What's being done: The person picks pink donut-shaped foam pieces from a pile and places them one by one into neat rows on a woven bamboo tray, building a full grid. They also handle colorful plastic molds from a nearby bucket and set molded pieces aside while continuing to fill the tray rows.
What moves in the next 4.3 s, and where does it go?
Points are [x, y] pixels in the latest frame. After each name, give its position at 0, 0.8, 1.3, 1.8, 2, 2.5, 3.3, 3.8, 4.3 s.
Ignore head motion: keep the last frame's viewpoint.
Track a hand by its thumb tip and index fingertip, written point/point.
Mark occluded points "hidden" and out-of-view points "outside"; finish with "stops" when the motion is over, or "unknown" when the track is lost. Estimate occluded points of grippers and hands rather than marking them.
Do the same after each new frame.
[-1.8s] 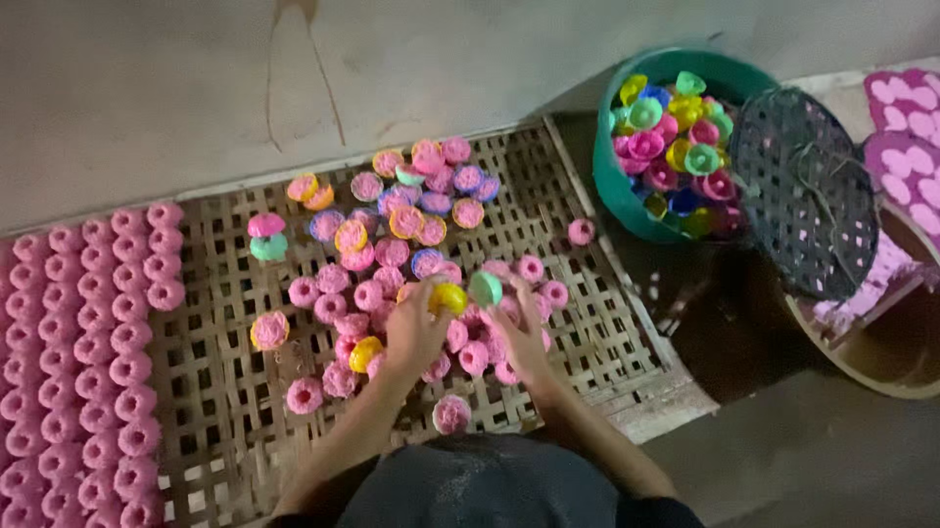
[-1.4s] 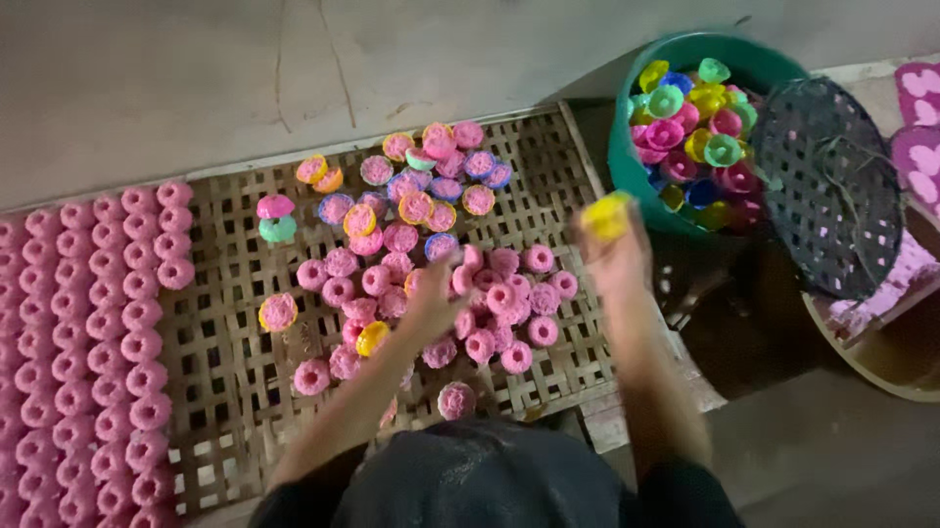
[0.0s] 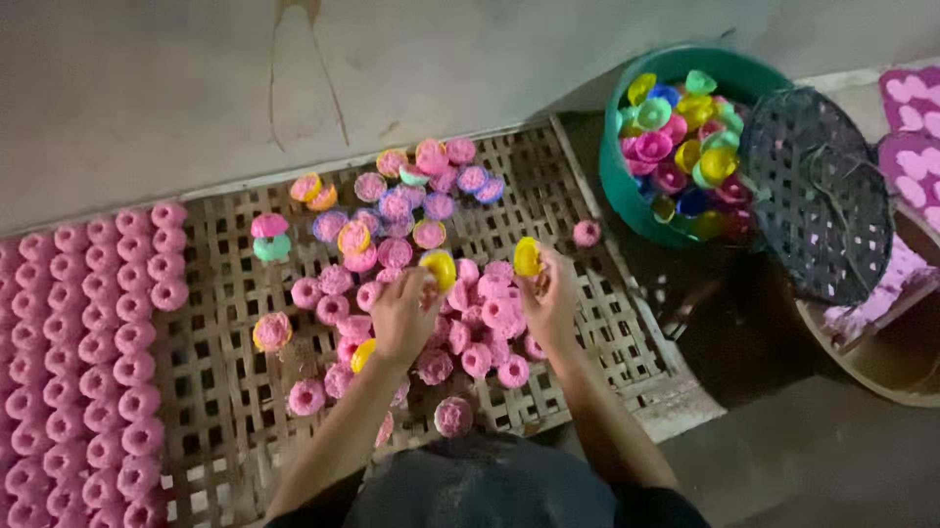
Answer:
yellow plastic mold: [438, 270] [706, 119] hidden hidden hidden hidden hidden hidden hidden
yellow plastic mold: [526, 257] [736, 119] [742, 142] [742, 142] [742, 142] [742, 142] hidden hidden hidden
blue plastic mold: [432, 272] [432, 272] [434, 259] [491, 250] [630, 174] [690, 138] stops
pink plastic mold: [395, 254] [395, 254] [386, 231] [402, 250] [429, 277] [494, 280] hidden hidden hidden
yellow plastic mold: hidden [413, 283] [413, 283] hidden hidden hidden hidden [464, 248] hidden
yellow plastic mold: [364, 355] [364, 355] [364, 355] [364, 355] [364, 355] [364, 355] [364, 355] [367, 331] [375, 331]
left hand: [438, 291]/[428, 276] [425, 276]/[414, 248] [386, 221]/[371, 189] [404, 241]/[394, 205] [436, 270]/[427, 240] [500, 292]/[483, 245] [355, 242]/[344, 215] [343, 332]/[335, 294] [373, 332]/[345, 313]
right hand: [513, 278]/[529, 247] [672, 147]/[654, 143] [423, 232]/[427, 223] [478, 249]/[491, 204] [621, 190]/[662, 156] [512, 283]/[495, 261] [377, 269]/[388, 258] [447, 258]/[454, 217] [463, 276]/[461, 251]

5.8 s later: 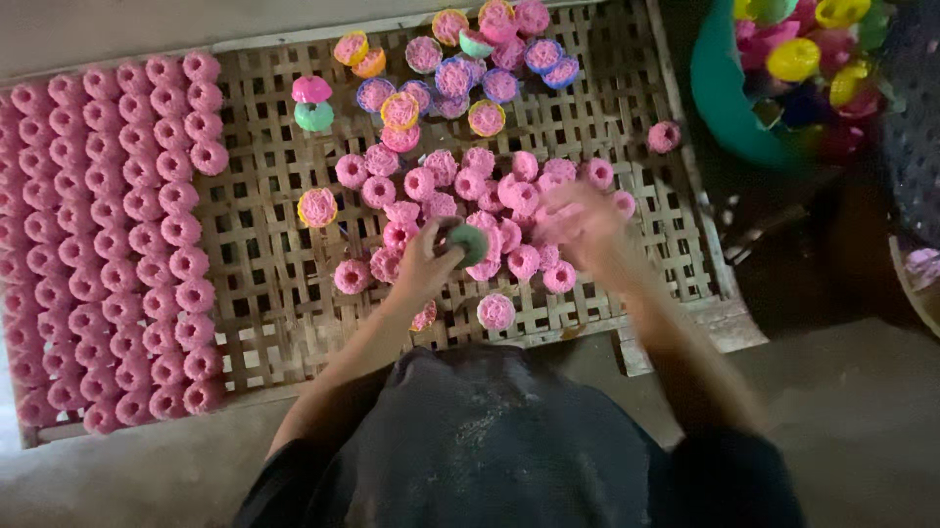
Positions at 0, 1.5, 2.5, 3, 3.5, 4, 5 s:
yellow plastic mold: [421, 315] [432, 291] [667, 135] hidden hidden hidden hidden
mint green plastic mold: [495, 311] [473, 313] hidden hidden hidden hidden hidden
yellow plastic mold: [486, 119] [486, 119] [486, 119] [486, 119] [486, 119] outside hidden
yellow plastic mold: [399, 111] [399, 111] [399, 111] [399, 111] [399, 111] outside [424, 180]
pink plastic mold: [401, 136] [401, 136] [401, 136] [401, 136] [401, 136] [407, 137] [480, 148]
left hand: [463, 251]/[461, 224] [404, 280]/[412, 257] [516, 284]/[503, 217] [554, 260]/[546, 213] [549, 143]/[535, 96] outside [438, 127]/[419, 97]
right hand: [557, 202]/[552, 191] [467, 300]/[471, 291] [704, 127]/[686, 123] outside outside outside [476, 209]/[517, 145]

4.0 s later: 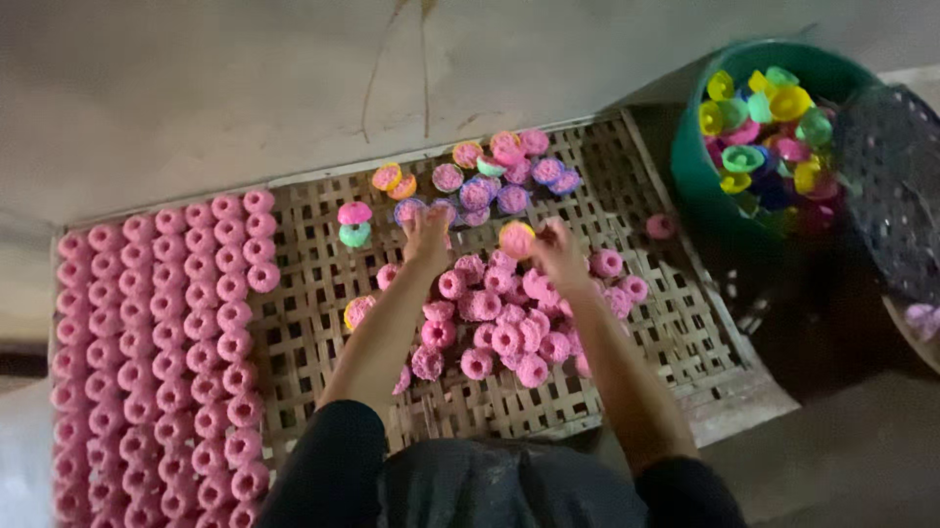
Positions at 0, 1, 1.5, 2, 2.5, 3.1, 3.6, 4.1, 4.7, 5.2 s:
yellow plastic mold: [432, 220] [462, 333] [421, 362] [452, 346] [523, 330] [663, 223] [838, 86] stops
pink plastic mold: [437, 277] [514, 349] [506, 370] [615, 295] hidden hidden hidden hidden hidden hidden
pink plastic mold: [354, 214] [354, 214] [354, 214] [354, 214] [354, 214] [354, 214] [354, 214] [376, 133] [392, 197] [477, 227]
mint green plastic mold: [354, 235] [354, 235] [354, 235] [354, 235] [354, 235] [354, 235] [354, 235] [383, 148] [404, 225] [478, 260]
blue plastic mold: [408, 213] [408, 213] [408, 213] [408, 213] [408, 213] [408, 213] [408, 213] [421, 182] [479, 151] [482, 184]
left hand: [453, 241]/[455, 195] [492, 336]/[477, 316] [420, 365]/[426, 349] [476, 355]/[466, 333] [594, 361]/[558, 291] [545, 341]/[531, 303] [460, 215]/[439, 176] [389, 156]/[366, 106] [387, 192]/[389, 178] [456, 215]/[479, 213]
right hand: [523, 230]/[534, 218] [519, 383]/[532, 355] [508, 389]/[514, 357] [601, 317]/[620, 300] [581, 345]/[569, 334] [705, 237]/[715, 222] [551, 147]/[543, 135] [418, 132]/[422, 129] [489, 142]/[500, 127] [532, 219]/[522, 214]

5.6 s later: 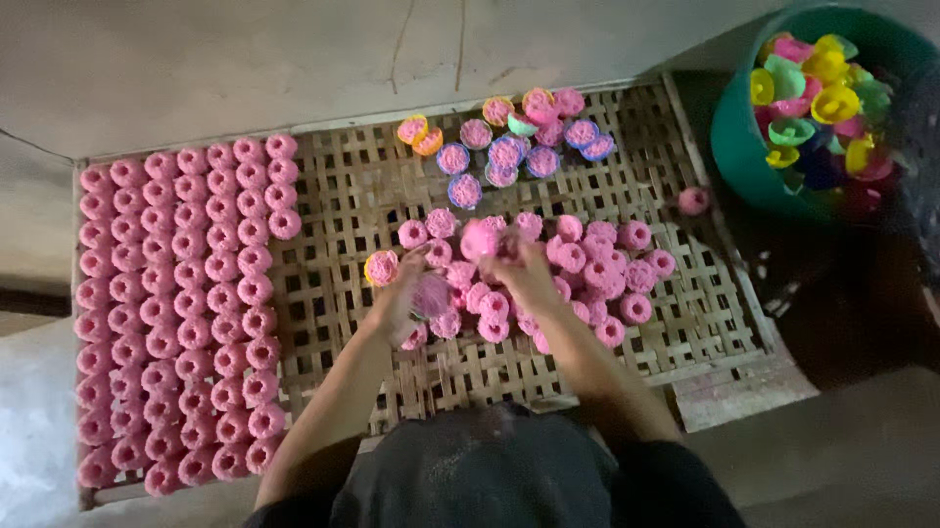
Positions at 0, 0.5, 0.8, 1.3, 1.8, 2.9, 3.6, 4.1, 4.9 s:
pink plastic mold: [483, 239] [580, 165] [844, 106] hidden hidden hidden hidden hidden hidden
mint green plastic mold: [429, 296] [416, 288] [392, 285] [371, 271] hidden [442, 302] [558, 260] hidden hidden
blue plastic mold: hidden hidden hidden [491, 124] [480, 115] [845, 166] [845, 166] hidden hidden
yellow plastic mold: [382, 268] [382, 268] [382, 268] [382, 268] [384, 263] [503, 240] [550, 252] hidden hidden
blue plastic mold: [452, 157] [452, 157] [452, 157] [452, 157] [452, 157] [452, 157] [452, 157] [452, 157] [450, 192]
left hand: [413, 258]/[434, 251] [425, 289]/[427, 271] [402, 271]/[395, 250] [385, 251]/[360, 222] [386, 271]/[376, 234] [481, 298]/[453, 215] [542, 328]/[507, 235] [447, 219]/[435, 170] [428, 110]/[439, 87]
right hand: [481, 261]/[488, 243] [566, 184]/[590, 180] [804, 106]/[858, 98] [463, 150]/[477, 154] [467, 137]/[483, 117] [512, 261]/[522, 244] [585, 248]/[572, 245] [544, 118]/[546, 117] [451, 144]/[452, 130]

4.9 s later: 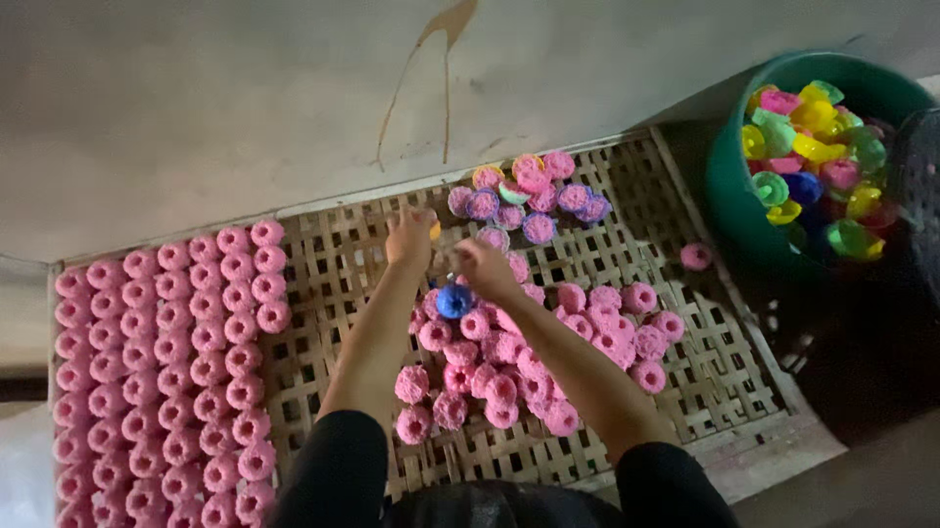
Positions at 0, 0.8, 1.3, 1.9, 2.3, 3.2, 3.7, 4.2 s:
blue plastic mold: [454, 301] [500, 315] [908, 262] [887, 269] [887, 269] hidden hidden hidden
yellow plastic mold: hidden [398, 369] [521, 402] [545, 404] [598, 388] hidden hidden hidden
orange plastic mold: [432, 229] [369, 382] [488, 406] [449, 413] [463, 402] [858, 247] stops
pink plastic mold: hidden hidden hidden hidden hidden [499, 384] [460, 400] [628, 366]
left hand: [426, 226]/[436, 203] [363, 393]/[377, 356] [481, 439]/[510, 382] [467, 437]/[446, 382] [474, 431]/[476, 392] [418, 428]/[407, 396] [398, 430]/[384, 390] [415, 430]/[402, 392]
right hand: [454, 261]/[453, 244] [509, 326]/[515, 306] [537, 423]/[547, 396] [549, 416]/[562, 392] [574, 417]/[610, 390] [499, 394]/[495, 393] [465, 424]/[469, 396] [651, 388]/[638, 358]

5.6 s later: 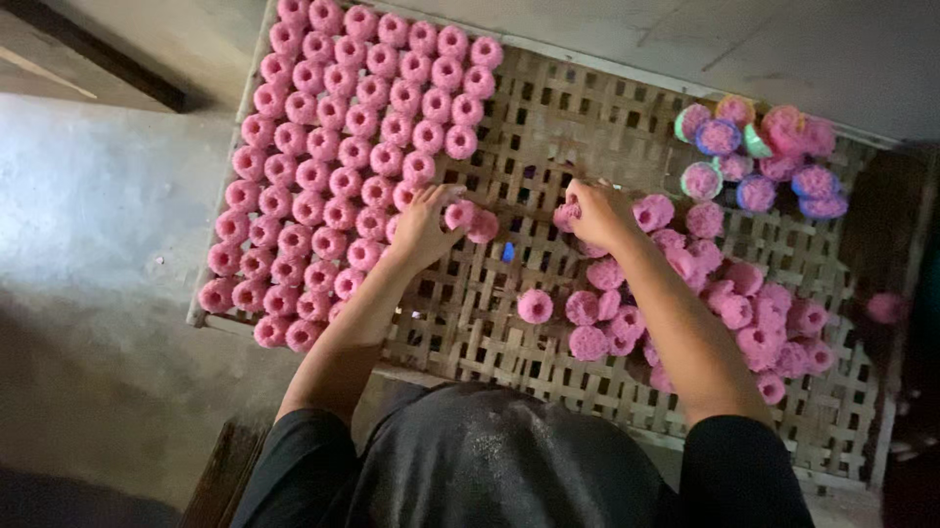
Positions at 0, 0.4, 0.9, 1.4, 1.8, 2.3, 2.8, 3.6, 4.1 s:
pink donut-shaped piece: [567, 217] [423, 160] [463, 186] stops
pink donut-shaped piece: [482, 226] [458, 215] [423, 212] [442, 217] [377, 219] [386, 227] hidden hidden hidden
pink donut-shaped piece: hidden hidden hidden hidden hidden [544, 235] [461, 279] [397, 296] [397, 296]
pink donut-shaped piece: [535, 307] [535, 307] [535, 307] [535, 307] [535, 307] [535, 307] [485, 311] [404, 306] hidden
pink donut-shaped piece: hidden hidden hidden hidden hidden hidden [593, 244] [583, 246] [455, 325]
left hand: [459, 227]/[456, 189] [430, 211]/[427, 192] [391, 191]/[388, 168] [379, 182]/[377, 164] [381, 177]/[377, 158] [411, 264]/[416, 250] [467, 340]/[465, 303] [379, 327]/[373, 306] [443, 312]/[452, 294]
right hand: [571, 209]/[568, 192] [407, 140]/[424, 128] [401, 224]/[423, 190] [439, 198]/[437, 194] [369, 210]/[382, 197] [539, 231]/[521, 204] [457, 276]/[467, 259] [568, 253]/[577, 205] [455, 332]/[459, 297]

